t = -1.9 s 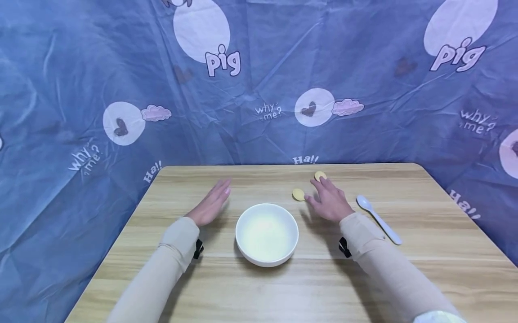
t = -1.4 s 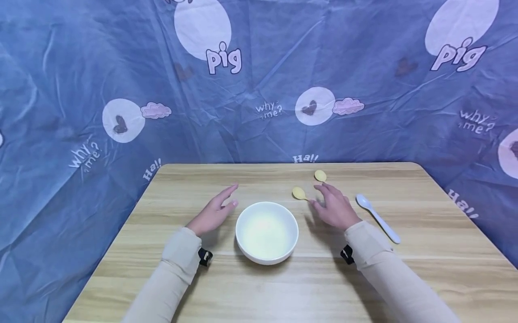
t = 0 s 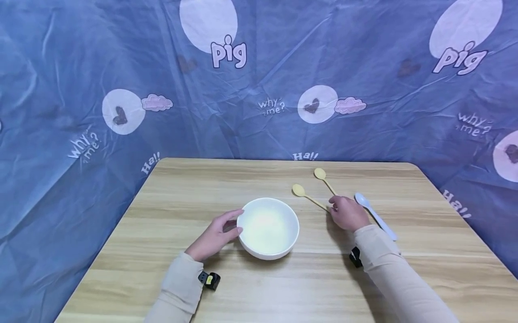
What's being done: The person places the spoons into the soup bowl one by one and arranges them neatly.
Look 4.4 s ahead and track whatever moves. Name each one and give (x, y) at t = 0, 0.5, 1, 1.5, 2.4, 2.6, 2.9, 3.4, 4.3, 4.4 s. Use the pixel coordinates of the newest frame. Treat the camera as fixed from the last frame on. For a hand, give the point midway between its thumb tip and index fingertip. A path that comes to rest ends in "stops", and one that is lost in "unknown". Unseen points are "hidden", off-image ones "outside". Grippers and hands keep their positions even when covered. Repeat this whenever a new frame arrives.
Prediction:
yellow long-handled spoon: (316, 202) (316, 202) (316, 201) (318, 200) (317, 193) (320, 192) (326, 190) (313, 185) (285, 223) (284, 222)
right hand: (337, 206) (338, 211) (338, 214) (339, 213) (341, 197) (342, 192) (347, 185) (342, 181) (307, 215) (306, 216)

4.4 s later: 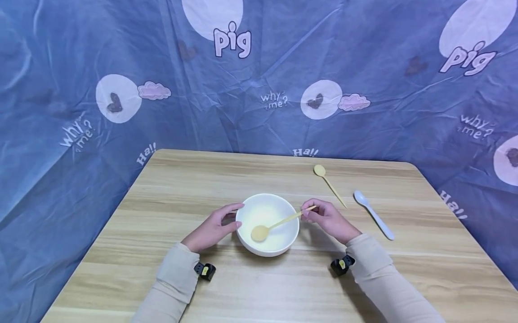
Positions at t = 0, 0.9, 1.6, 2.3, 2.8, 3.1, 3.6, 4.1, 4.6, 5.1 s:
right hand: (307, 214) (312, 210) (326, 199) (338, 198) (346, 199) (347, 198) (348, 200) stops

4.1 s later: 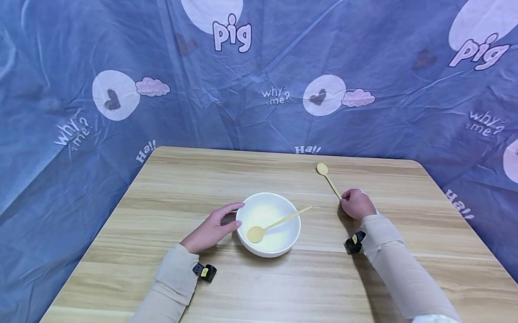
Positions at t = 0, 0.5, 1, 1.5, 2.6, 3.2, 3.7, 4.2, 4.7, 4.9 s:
yellow long-handled spoon: (333, 184) (332, 187) (332, 186) (334, 182) (341, 184) (331, 178) (313, 185) (301, 193) (296, 199) (292, 200)
right hand: (349, 202) (350, 205) (351, 203) (356, 193) (364, 174) (357, 171) (340, 176) (329, 184) (324, 187) (320, 188)

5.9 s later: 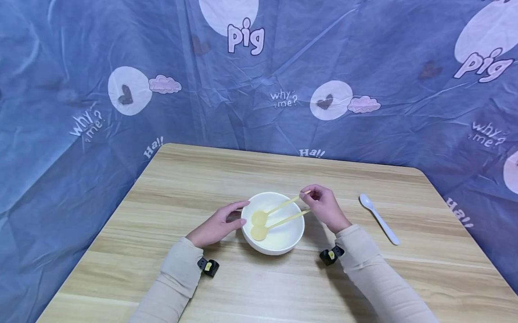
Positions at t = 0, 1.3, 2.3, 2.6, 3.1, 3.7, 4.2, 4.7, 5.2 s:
right hand: (307, 195) (316, 195) (349, 200) (357, 203) (371, 211) (388, 220) (397, 226) (399, 232) (397, 234)

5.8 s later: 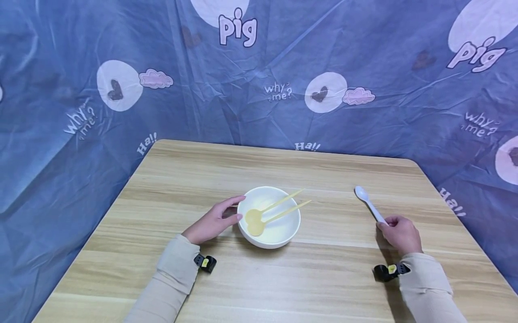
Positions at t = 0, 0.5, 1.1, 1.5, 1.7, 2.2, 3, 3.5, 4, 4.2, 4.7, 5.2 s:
pale blue plastic spoon: (374, 210) (375, 209) (378, 208) (381, 206) (382, 206) (385, 204) (377, 205) (367, 203) (357, 205) (354, 205) (343, 206) (332, 209)
right hand: (391, 227) (391, 227) (393, 223) (396, 218) (399, 217) (405, 213) (404, 205) (395, 198) (386, 197) (383, 197) (371, 197) (359, 199)

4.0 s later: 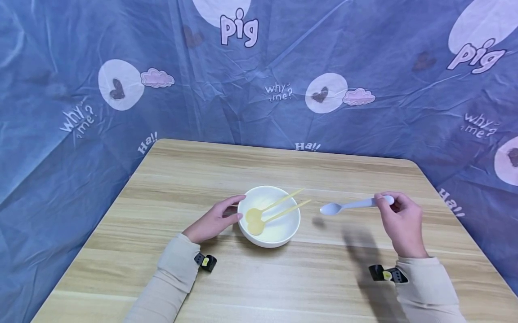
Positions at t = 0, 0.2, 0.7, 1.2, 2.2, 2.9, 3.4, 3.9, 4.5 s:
pale blue plastic spoon: (357, 205) (354, 205) (343, 206) (332, 209) (305, 217) (296, 219) (291, 222) (285, 224) hidden
right hand: (385, 197) (382, 197) (371, 197) (358, 199) (331, 212) (319, 215) (313, 217) (307, 220) unknown

